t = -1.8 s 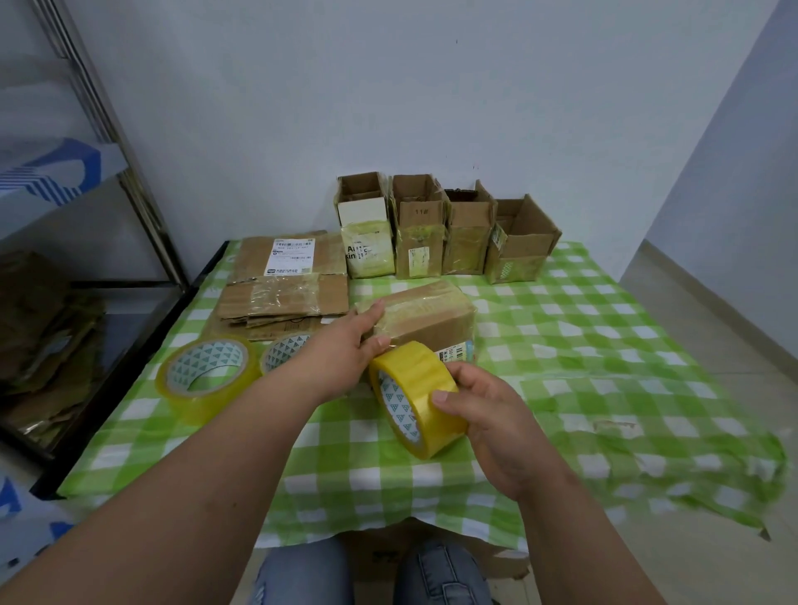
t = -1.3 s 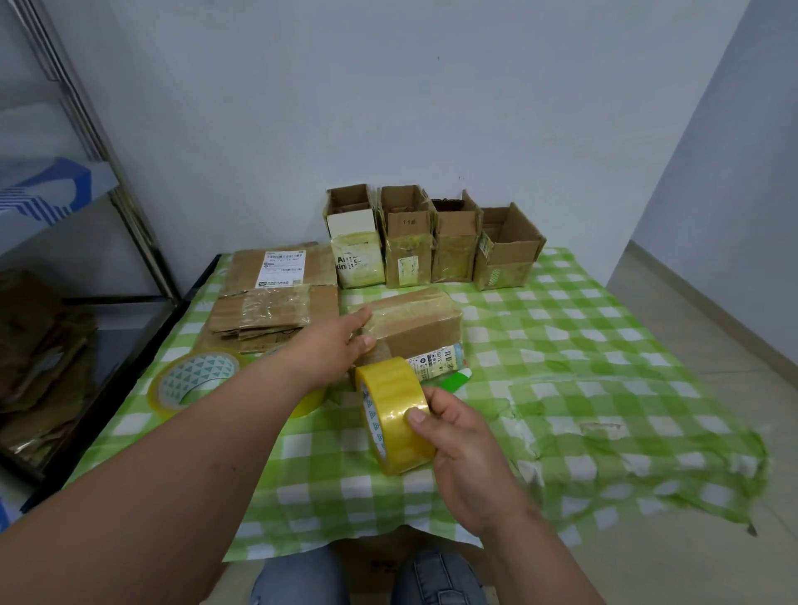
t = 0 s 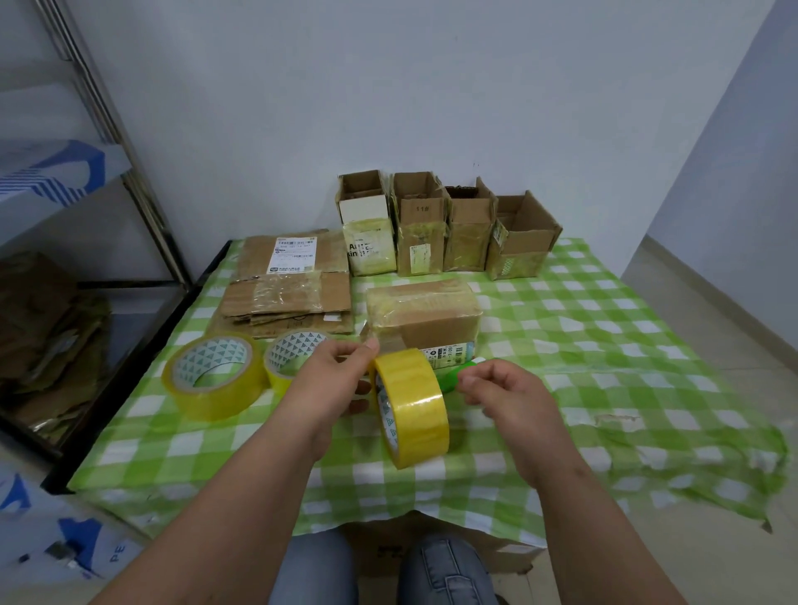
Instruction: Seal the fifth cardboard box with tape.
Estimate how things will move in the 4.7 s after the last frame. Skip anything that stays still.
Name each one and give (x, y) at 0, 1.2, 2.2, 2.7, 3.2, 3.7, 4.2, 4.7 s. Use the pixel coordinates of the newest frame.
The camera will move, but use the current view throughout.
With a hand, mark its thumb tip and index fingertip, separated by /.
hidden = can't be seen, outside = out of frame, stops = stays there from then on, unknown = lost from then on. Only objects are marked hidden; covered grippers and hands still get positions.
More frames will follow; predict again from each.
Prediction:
yellow packing tape roll: (410, 407) (411, 410) (407, 407) (399, 408) (396, 414) (402, 417) stops
green utility knife: (454, 375) (412, 329) (395, 336) (410, 337) (439, 350) hidden hidden hidden
left hand: (374, 336)/(369, 352) (405, 352)/(386, 353) (393, 354)/(382, 357) (381, 356)/(376, 360) (387, 361)/(383, 358) (402, 365)/(403, 358) (366, 317)/(361, 289) (414, 335)/(405, 304)
right hand: (461, 380)/(455, 381) (431, 329)/(398, 317) (413, 330)/(398, 336) (429, 329)/(413, 337) (461, 340)/(442, 341) (415, 335)/(408, 357) (408, 358)/(408, 362) (426, 360)/(429, 365)

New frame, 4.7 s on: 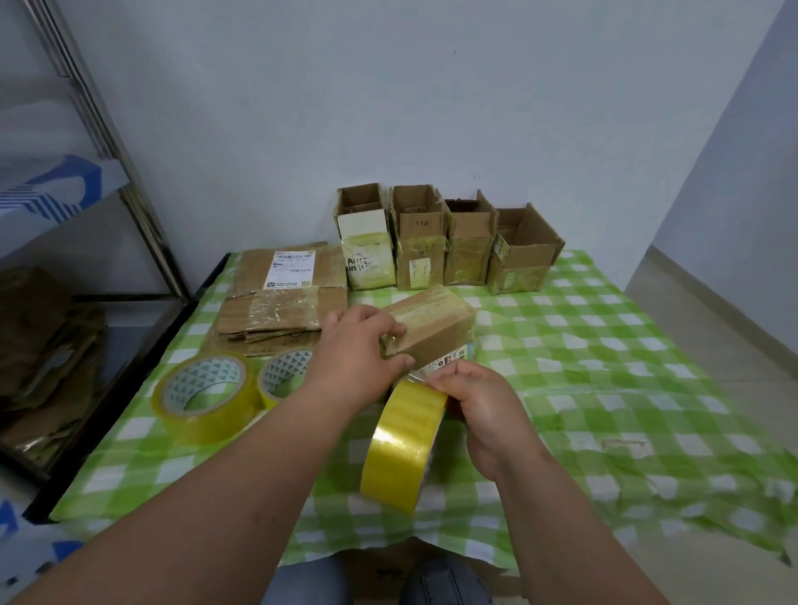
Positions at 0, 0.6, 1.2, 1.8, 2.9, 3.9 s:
yellow packing tape roll: (404, 445) (447, 405) (431, 396) (433, 390) (422, 411) (395, 397)
small taped cardboard box: (426, 332) (418, 336) (416, 334) (416, 334) (411, 338) (411, 338)
left hand: (413, 355)/(403, 323) (388, 362)/(407, 321) (384, 357)/(404, 322) (361, 346)/(384, 310) (430, 383)/(418, 335) (369, 363)/(376, 375)
right hand: (425, 382)/(427, 388) (446, 344)/(450, 347) (443, 337)/(448, 344) (448, 334)/(455, 346) (431, 357)/(422, 345) (367, 439)/(403, 337)

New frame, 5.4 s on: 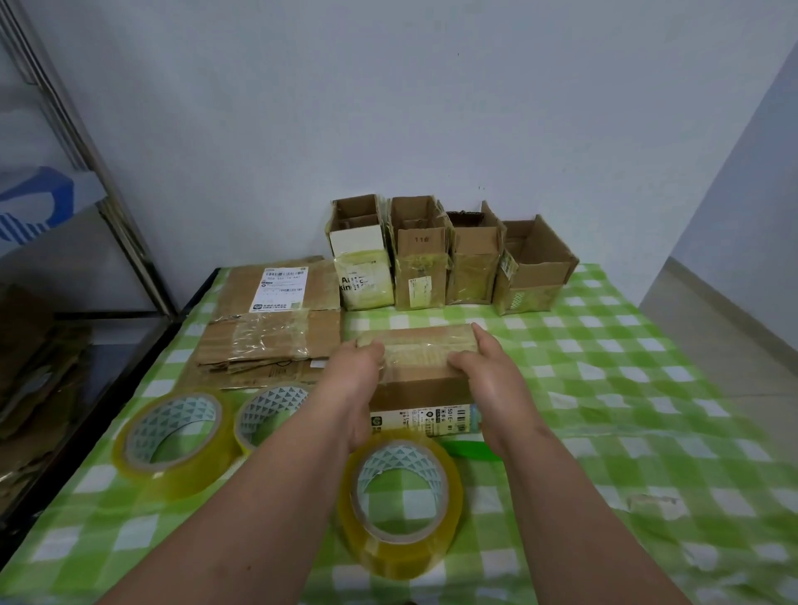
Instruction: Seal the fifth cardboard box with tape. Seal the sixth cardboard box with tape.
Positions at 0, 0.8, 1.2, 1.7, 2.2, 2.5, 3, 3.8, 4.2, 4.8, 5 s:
small taped cardboard box: (419, 379) (444, 335) (447, 357) (443, 351) (446, 361) (468, 347) (591, 341) (601, 274) (584, 268) stops
left hand: (381, 346)/(364, 345) (386, 347)/(379, 318) (404, 347)/(401, 337) (407, 346)/(393, 337) (396, 342)/(389, 342) (440, 324)/(418, 322) (585, 355)/(550, 319) (596, 309)/(600, 265) (562, 315)/(569, 266) (466, 328)/(459, 278) (346, 347)/(343, 311)
right hand: (446, 353)/(465, 319) (487, 347)/(496, 325) (499, 346)/(500, 336) (485, 374)/(487, 375) (478, 395)/(479, 351) (505, 355)/(496, 369) (633, 364)/(615, 385) (626, 286)/(618, 285) (598, 311)/(598, 278) (499, 328)/(509, 305) (407, 343)/(416, 321)

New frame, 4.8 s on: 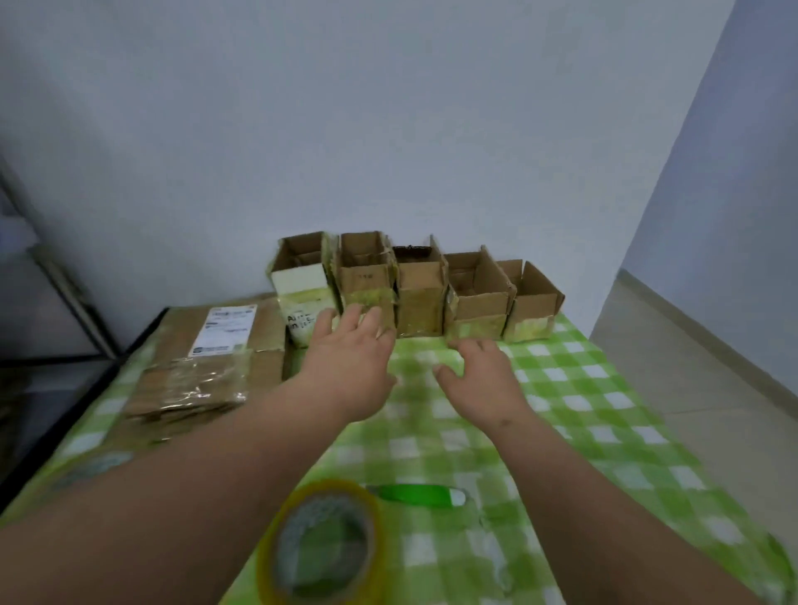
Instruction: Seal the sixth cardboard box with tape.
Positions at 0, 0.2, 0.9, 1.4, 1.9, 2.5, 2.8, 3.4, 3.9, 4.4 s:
cardboard box with white shipping label: (212, 354) (212, 354) (224, 340) (175, 276) (331, 341) (346, 361) (356, 363) (351, 381) (355, 385) (358, 386)
left hand: (401, 368)/(395, 317) (277, 393)/(277, 354) (203, 399)/(195, 338) (162, 359)/(80, 258) (231, 308)/(186, 237) (258, 300)/(265, 320) (265, 296)/(270, 339) (287, 394)/(295, 360) (265, 365)/(272, 388) (279, 358)/(270, 279)
right hand: (435, 365)/(449, 340) (342, 386)/(355, 361) (240, 366)/(243, 361) (233, 305)/(226, 305) (418, 327)/(401, 322) (416, 318)/(394, 289) (413, 330)/(408, 335) (382, 335)/(367, 346) (401, 359)/(408, 349) (390, 361)/(418, 276)

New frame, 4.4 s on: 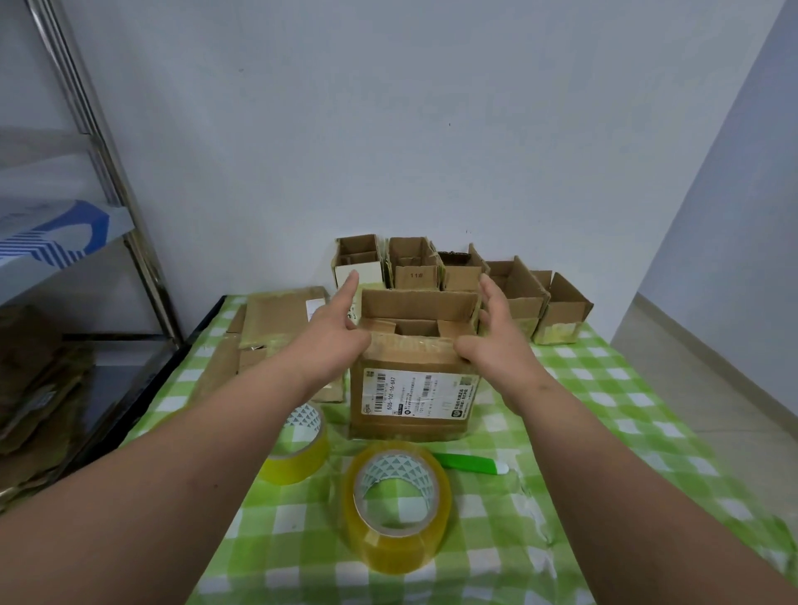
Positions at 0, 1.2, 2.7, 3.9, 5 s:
yellow packing tape roll: (397, 504) (397, 504) (397, 504) (394, 494) (411, 385)
cardboard box with white shipping label: (415, 368) (419, 385) (425, 391) (425, 400) (425, 400)
left hand: (364, 334)/(357, 269) (395, 349)/(402, 302) (394, 378)/(387, 316) (332, 487)/(332, 491) (337, 316)/(334, 326)
right hand: (455, 343)/(480, 274) (443, 367)/(459, 332) (446, 393)/(478, 334) (378, 539)/(393, 523) (419, 415)/(430, 407)

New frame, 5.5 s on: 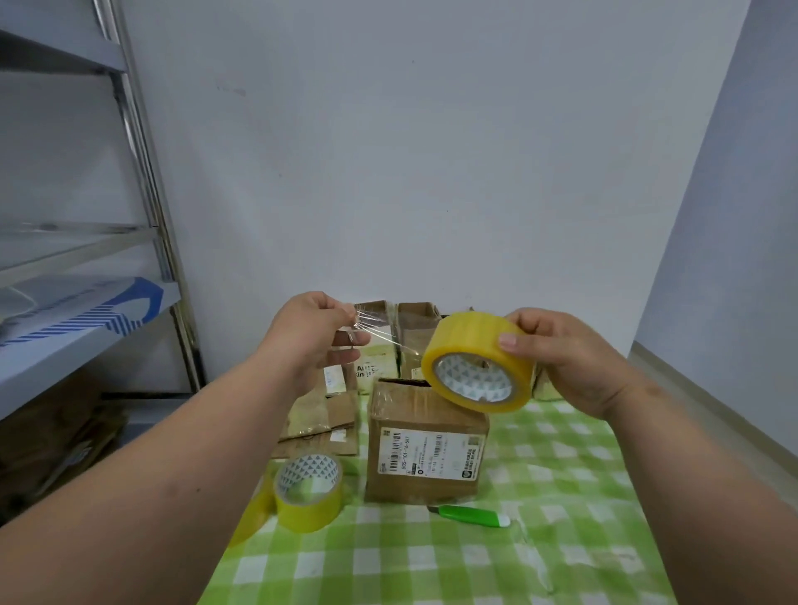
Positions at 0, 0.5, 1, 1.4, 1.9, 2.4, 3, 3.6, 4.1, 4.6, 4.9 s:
yellow packing tape roll: (479, 363) (486, 376) (477, 382) (474, 383) (477, 388) (471, 389) (469, 393) (470, 401) (570, 443) (560, 481) (544, 479)
cardboard box with white shipping label: (426, 444) (426, 444) (426, 444) (426, 444) (426, 444) (426, 444) (438, 460) (442, 472) (435, 462) (449, 468) (450, 468)
left hand: (346, 312)/(349, 315) (366, 362)/(375, 365) (361, 376)/(368, 380) (362, 400)/(366, 401) (378, 404)/(373, 417) (411, 389)/(384, 367) (450, 455)/(419, 380) (432, 477)/(414, 403) (418, 477)/(403, 405) (442, 475)/(437, 419) (469, 485)/(458, 415)
right hand: (498, 345)/(490, 342) (480, 328)/(484, 346) (512, 348)/(486, 374) (504, 346)/(490, 372) (506, 348)/(492, 366) (497, 348)/(487, 365) (505, 350)/(477, 385) (494, 361)/(483, 371) (557, 388)/(559, 399) (542, 428)/(557, 452) (513, 423)/(537, 446)

